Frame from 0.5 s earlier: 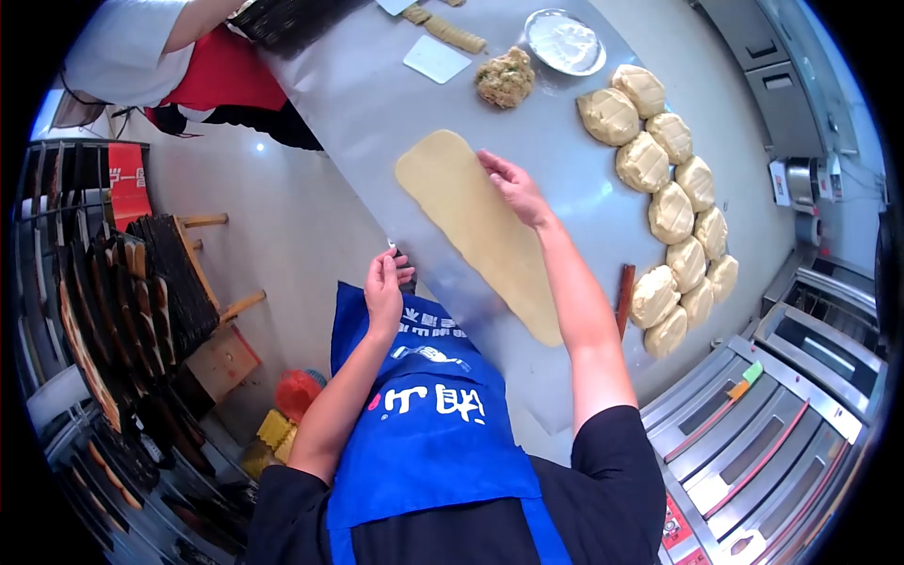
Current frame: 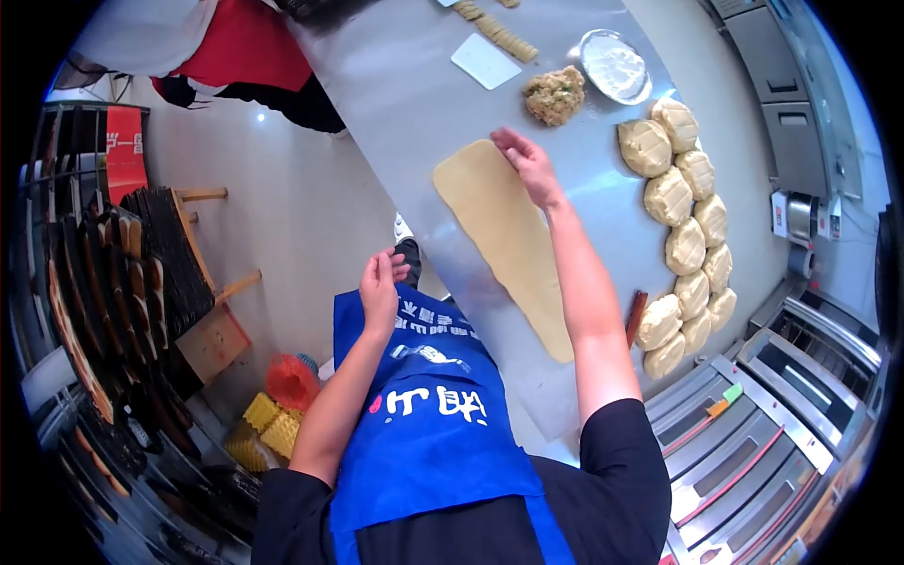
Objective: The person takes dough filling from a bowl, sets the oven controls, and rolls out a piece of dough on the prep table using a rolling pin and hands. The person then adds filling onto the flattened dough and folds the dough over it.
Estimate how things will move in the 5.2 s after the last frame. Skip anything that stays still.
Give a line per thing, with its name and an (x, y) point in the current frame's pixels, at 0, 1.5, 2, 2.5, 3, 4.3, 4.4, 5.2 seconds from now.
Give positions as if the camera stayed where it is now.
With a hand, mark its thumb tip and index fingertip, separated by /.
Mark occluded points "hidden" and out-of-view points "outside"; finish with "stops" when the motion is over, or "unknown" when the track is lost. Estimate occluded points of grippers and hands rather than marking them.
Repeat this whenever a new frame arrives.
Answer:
left hand: (381, 254)/(394, 250) (447, 271)/(452, 266) (498, 295)/(498, 287) (539, 363)/(564, 340) (531, 349)/(549, 320) (415, 160)/(419, 144) (406, 155)/(411, 144) (383, 191)/(389, 179)
right hand: (506, 150)/(499, 129) (465, 328)/(476, 285) (501, 374)/(512, 337) (540, 374)/(570, 351) (568, 344)/(599, 332) (462, 167)/(487, 132) (462, 168)/(485, 132) (431, 215)/(462, 170)

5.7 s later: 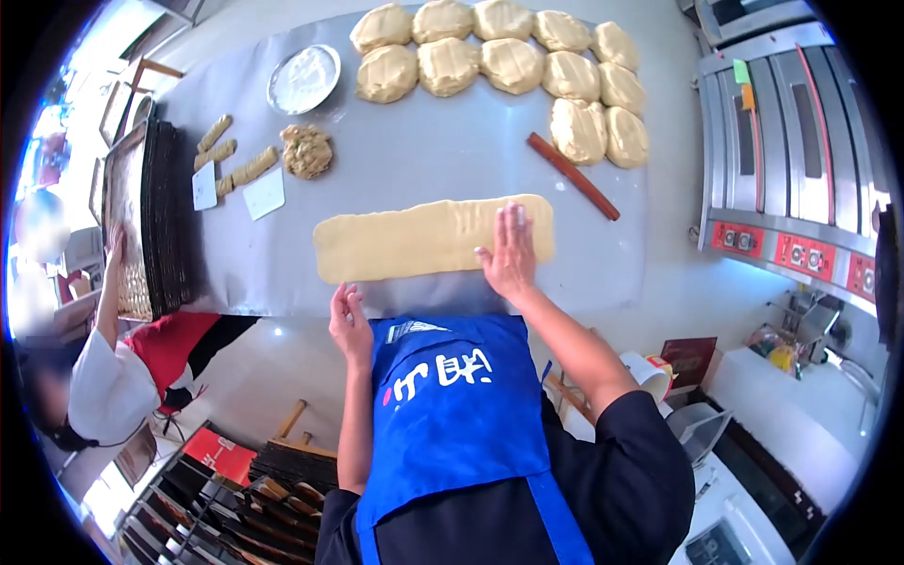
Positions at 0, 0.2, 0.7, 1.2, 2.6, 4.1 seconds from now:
lump of brown filling: (307, 151) (307, 151) (307, 151) (304, 154) (335, 168) (335, 168)
handful of brown filling: hidden hidden hidden hidden (372, 124) (335, 252)
left hand: (352, 296)/(345, 284) (394, 276)/(387, 261) (376, 264)/(367, 247) (295, 254)/(300, 245) (317, 203)/(299, 188) (326, 265)/(320, 243)
right hand: (473, 249)/(497, 210) (501, 240)/(535, 209) (485, 224)/(502, 201) (283, 150)/(310, 111) (364, 109)/(367, 110) (349, 260)/(338, 235)

